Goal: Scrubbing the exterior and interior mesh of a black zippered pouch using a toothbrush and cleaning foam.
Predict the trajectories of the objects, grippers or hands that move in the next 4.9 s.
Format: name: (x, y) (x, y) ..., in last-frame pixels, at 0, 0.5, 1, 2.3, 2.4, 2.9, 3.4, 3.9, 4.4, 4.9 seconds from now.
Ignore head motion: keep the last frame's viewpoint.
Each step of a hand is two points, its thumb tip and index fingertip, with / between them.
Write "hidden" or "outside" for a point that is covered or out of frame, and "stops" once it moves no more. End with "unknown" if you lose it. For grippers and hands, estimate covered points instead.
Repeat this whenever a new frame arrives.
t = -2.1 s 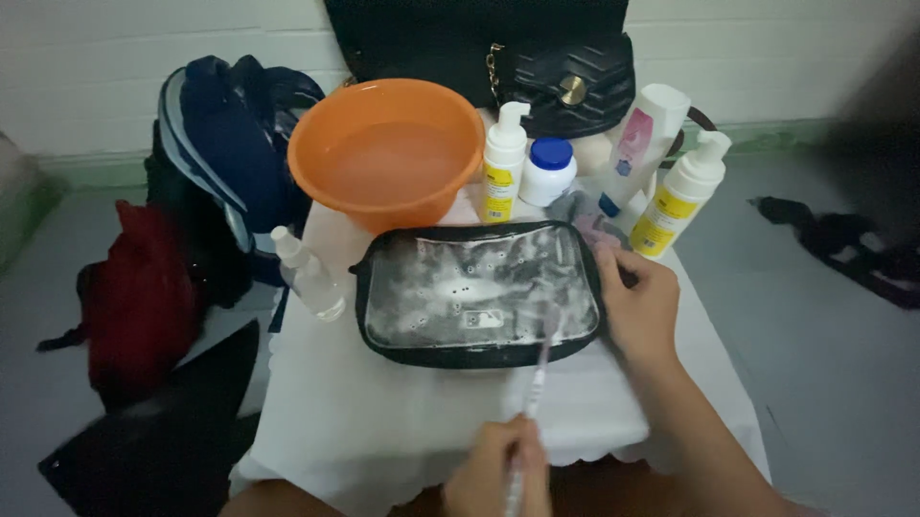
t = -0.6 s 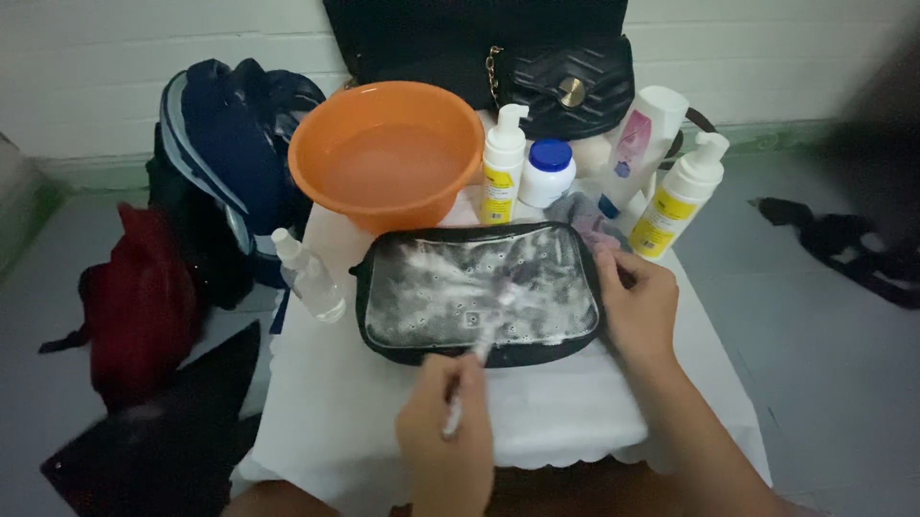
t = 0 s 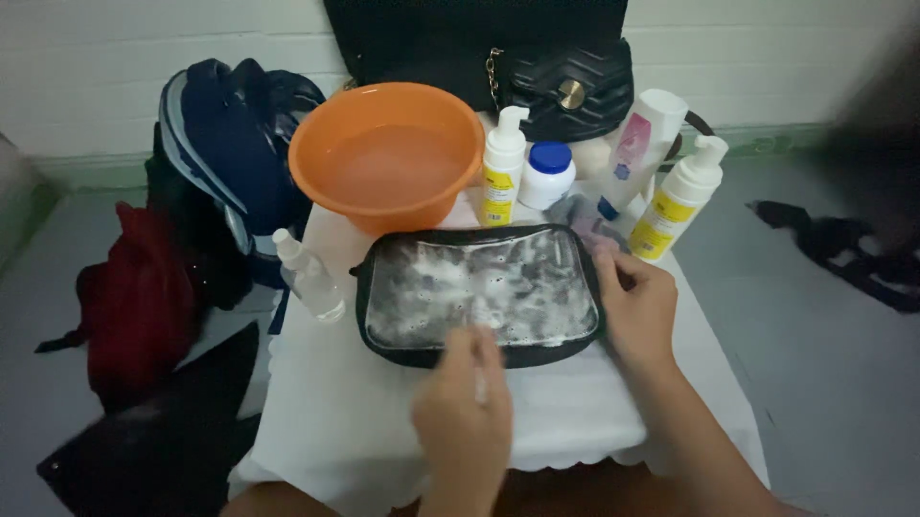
white and purple toothbrush: (480, 337) (475, 338) (463, 303) (500, 365) (465, 365) (486, 365) (509, 376) (398, 368) (354, 333) (346, 334)
left hand: (491, 344)/(491, 362) (476, 333)/(477, 338) (474, 315)/(468, 316) (483, 382)/(481, 393) (466, 391)/(466, 380) (487, 390)/(487, 366) (506, 405)/(506, 379) (394, 393)/(393, 386) (329, 327)/(339, 332) (314, 320)/(337, 327)

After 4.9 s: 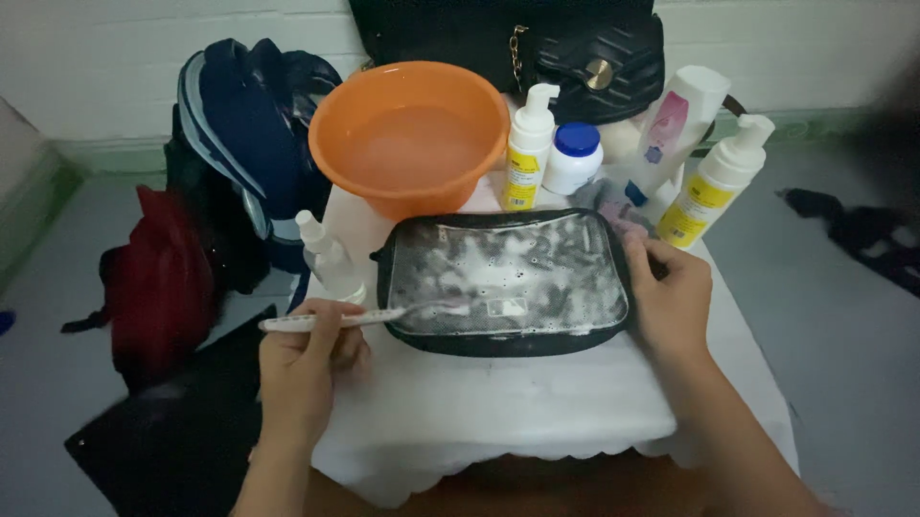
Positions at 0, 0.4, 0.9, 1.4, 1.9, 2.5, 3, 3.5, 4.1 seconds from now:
white and purple toothbrush: (368, 317) (346, 302) (328, 311) (335, 314) (354, 303) (369, 294) (390, 284) (362, 276) (342, 283)
left hand: (336, 302)/(359, 310) (301, 296)/(334, 306) (279, 301)/(320, 312) (285, 301)/(321, 309) (327, 303)/(349, 300) (350, 309)/(361, 296) (374, 298)/(378, 279) (357, 296)/(364, 284) (328, 289)/(344, 279)

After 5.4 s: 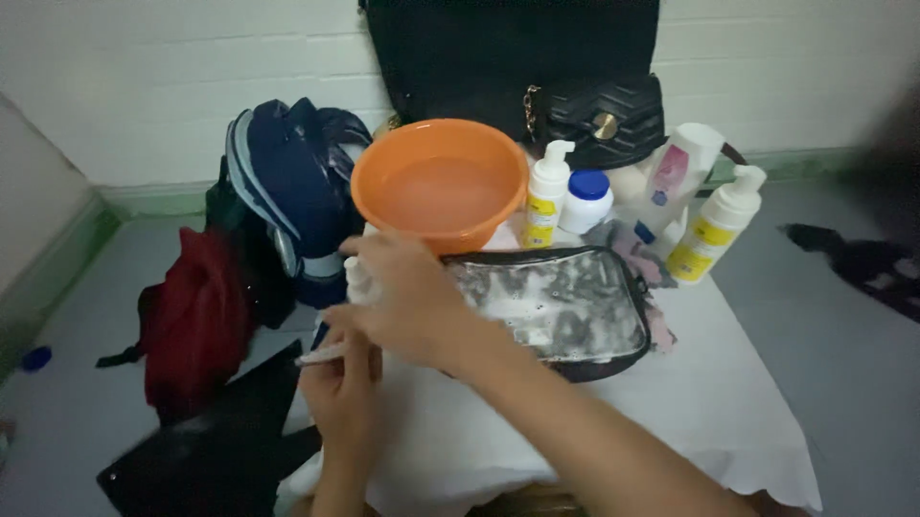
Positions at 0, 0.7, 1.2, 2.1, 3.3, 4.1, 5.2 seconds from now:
white and purple toothbrush: (345, 346) (381, 332) (386, 326) (375, 362) (433, 404) (467, 393) (397, 338)
small clear spray bottle: (362, 290) (730, 236) (720, 269) (729, 269) stops
left hand: (352, 328)/(377, 339) (353, 325)/(381, 338) (366, 327)/(385, 332) (356, 343)/(376, 370) (406, 403)/(410, 428) (453, 395)/(458, 409) (388, 314)/(388, 351)
right hand: (336, 311)/(346, 250) (728, 221)/(741, 198) (722, 266)/(758, 232) (642, 286)/(636, 283) stops

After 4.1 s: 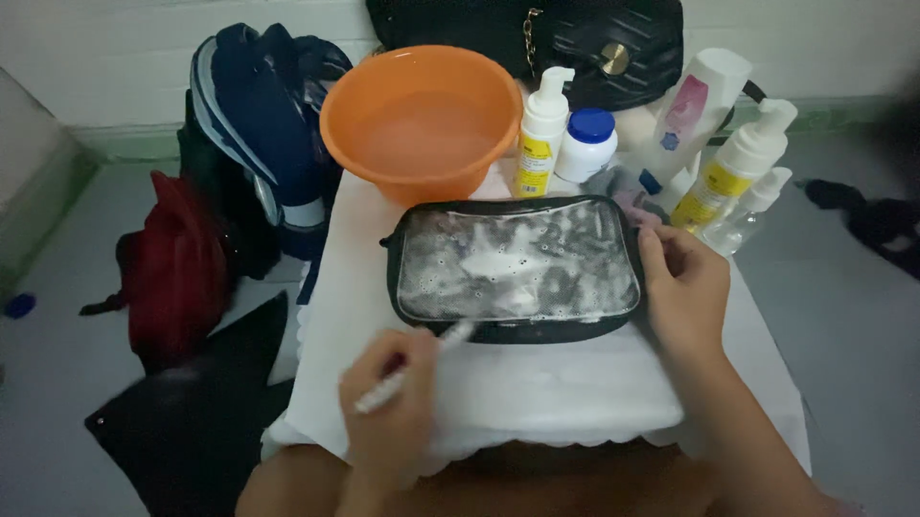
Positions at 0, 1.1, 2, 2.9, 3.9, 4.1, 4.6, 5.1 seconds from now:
white and purple toothbrush: (443, 343) (371, 283) (362, 276) (369, 247) (352, 247) (335, 242) (322, 256) (331, 269)
left hand: (427, 345)/(432, 359) (360, 257)/(360, 297) (338, 239)/(347, 282) (355, 225)/(363, 256) (333, 220)/(341, 268) (312, 213)/(331, 255) (301, 217)/(323, 259) (312, 220)/(331, 259)

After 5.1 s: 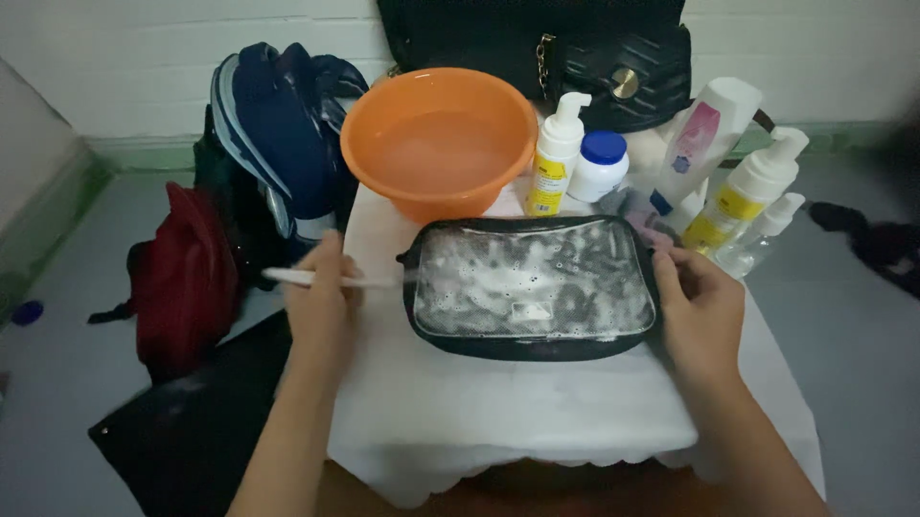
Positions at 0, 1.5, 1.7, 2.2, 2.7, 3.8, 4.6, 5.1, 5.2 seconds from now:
white and purple toothbrush: (352, 281) (416, 280) (422, 277) (484, 284) (501, 270) (566, 276) (583, 271) (568, 251) (585, 264)
left hand: (335, 234)/(352, 272) (393, 266)/(394, 284) (409, 258)/(400, 293) (447, 265)/(468, 273) (507, 269)/(499, 294) (577, 264)/(553, 300) (587, 251)/(576, 279) (581, 245)/(563, 278) (582, 244)/(566, 277)

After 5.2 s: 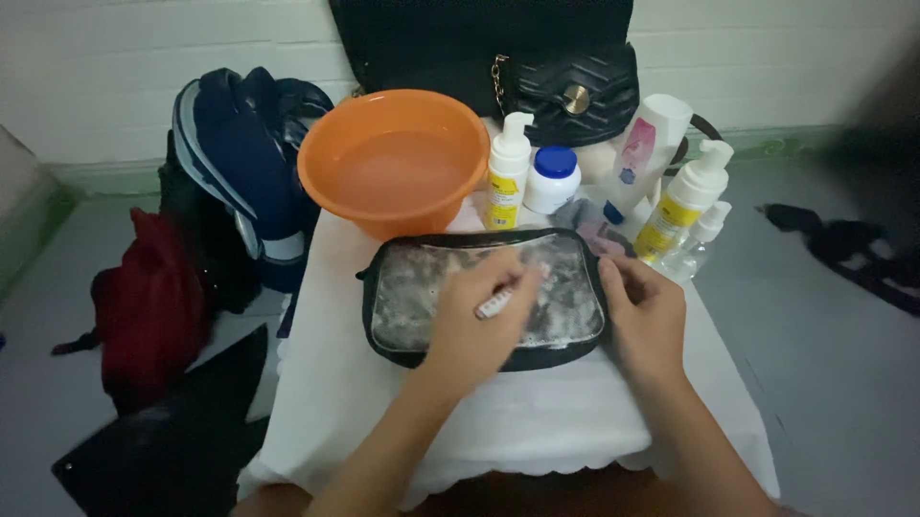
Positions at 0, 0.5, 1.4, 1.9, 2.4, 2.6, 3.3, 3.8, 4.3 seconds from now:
white and purple toothbrush: (529, 280) (520, 270) (500, 281) (515, 307) (497, 308) (504, 321) (476, 403) (381, 400) (324, 380)
left hand: (526, 261)/(512, 293) (536, 262)/(517, 301) (510, 269)/(493, 313) (514, 294)/(503, 320) (499, 300)/(484, 325) (503, 315)/(486, 334) (472, 415)/(468, 418) (385, 411)/(379, 422) (325, 396)/(319, 406)

